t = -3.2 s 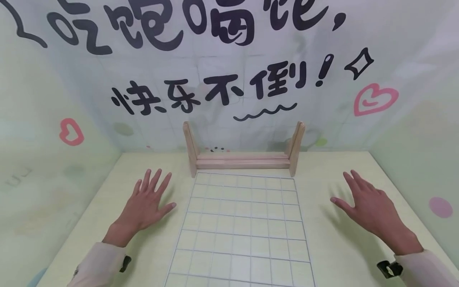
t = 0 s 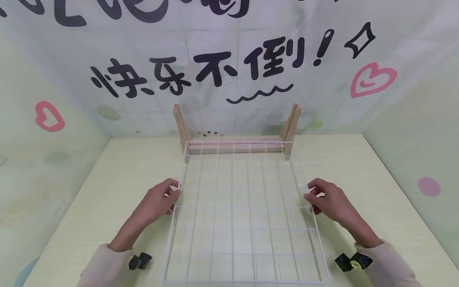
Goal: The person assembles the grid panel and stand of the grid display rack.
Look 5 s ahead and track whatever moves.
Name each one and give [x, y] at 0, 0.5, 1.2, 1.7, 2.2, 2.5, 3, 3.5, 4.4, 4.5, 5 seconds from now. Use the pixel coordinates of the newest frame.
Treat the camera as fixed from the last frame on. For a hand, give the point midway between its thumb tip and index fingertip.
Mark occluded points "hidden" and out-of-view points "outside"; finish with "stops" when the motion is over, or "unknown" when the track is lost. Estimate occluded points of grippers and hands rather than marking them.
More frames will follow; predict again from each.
white wire grid panel: [242, 201] [243, 189] [243, 175] [242, 168] [244, 160] [244, 156] [244, 152] [245, 149] [245, 143] [245, 143] [248, 139]
left hand: [175, 189] [175, 178] [171, 165] [171, 157] [170, 148] [172, 142] [175, 139] [172, 139] [167, 135] [168, 134] [171, 131]
right hand: [298, 193] [300, 182] [302, 169] [302, 162] [305, 154] [307, 149] [310, 143] [313, 142] [310, 138] [297, 142] [253, 146]

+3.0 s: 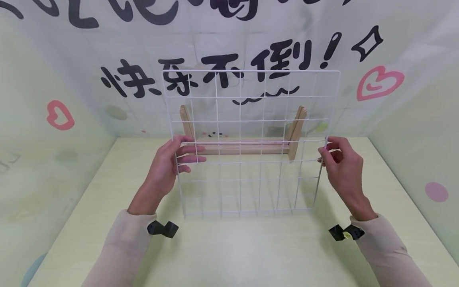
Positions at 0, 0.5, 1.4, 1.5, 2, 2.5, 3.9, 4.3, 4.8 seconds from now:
white wire grid panel: [250, 153] [251, 150] [251, 144] [251, 144] [255, 140] [256, 140] [255, 133] [254, 131] [252, 129]
left hand: [182, 139] [179, 139] [175, 135] [175, 134] [179, 131] [180, 130] stops
right hand: [316, 145] [319, 144] [317, 140] [304, 144] [259, 147] [248, 138] [243, 128] [241, 125] [240, 123]

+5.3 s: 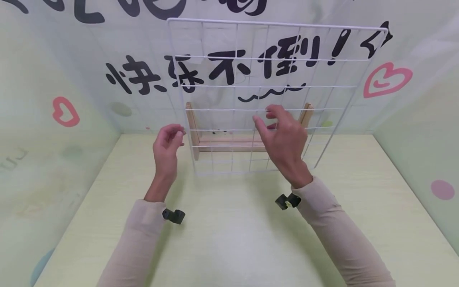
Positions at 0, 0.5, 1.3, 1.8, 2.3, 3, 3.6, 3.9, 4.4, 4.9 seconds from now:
white wire grid panel: [266, 120] [271, 110] [269, 90] [266, 80] [263, 65] [262, 48] [258, 40] stops
left hand: [176, 129] [182, 137] [187, 137] [190, 136] [191, 139] stops
right hand: [255, 112] [258, 105] [255, 85] [251, 73] [248, 54] [248, 35] [246, 29] [248, 28] [247, 29] [246, 32]

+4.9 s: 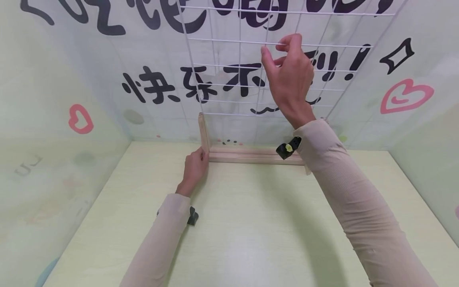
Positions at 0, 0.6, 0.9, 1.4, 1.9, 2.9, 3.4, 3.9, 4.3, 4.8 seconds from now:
white wire grid panel: [275, 55] [273, 60] [273, 62] [273, 66] [271, 72] [272, 77] [272, 79] [271, 79] [272, 82] [269, 85]
left hand: [202, 151] [202, 151] [202, 152] [202, 153] [202, 152] [203, 78] [202, 80] [201, 80] [204, 80] [203, 85]
right hand: [265, 46] [262, 51] [263, 52] [262, 56] [261, 63] [261, 70] [264, 68] [348, 52] [340, 66] [338, 70]

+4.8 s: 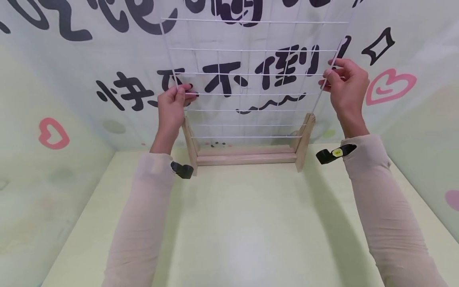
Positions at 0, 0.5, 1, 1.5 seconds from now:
white wire grid panel: [252, 84] [251, 91] [250, 100] hidden
left hand: [182, 87] [181, 98] [182, 106] unknown
right hand: [320, 65] [315, 72] [312, 82] unknown

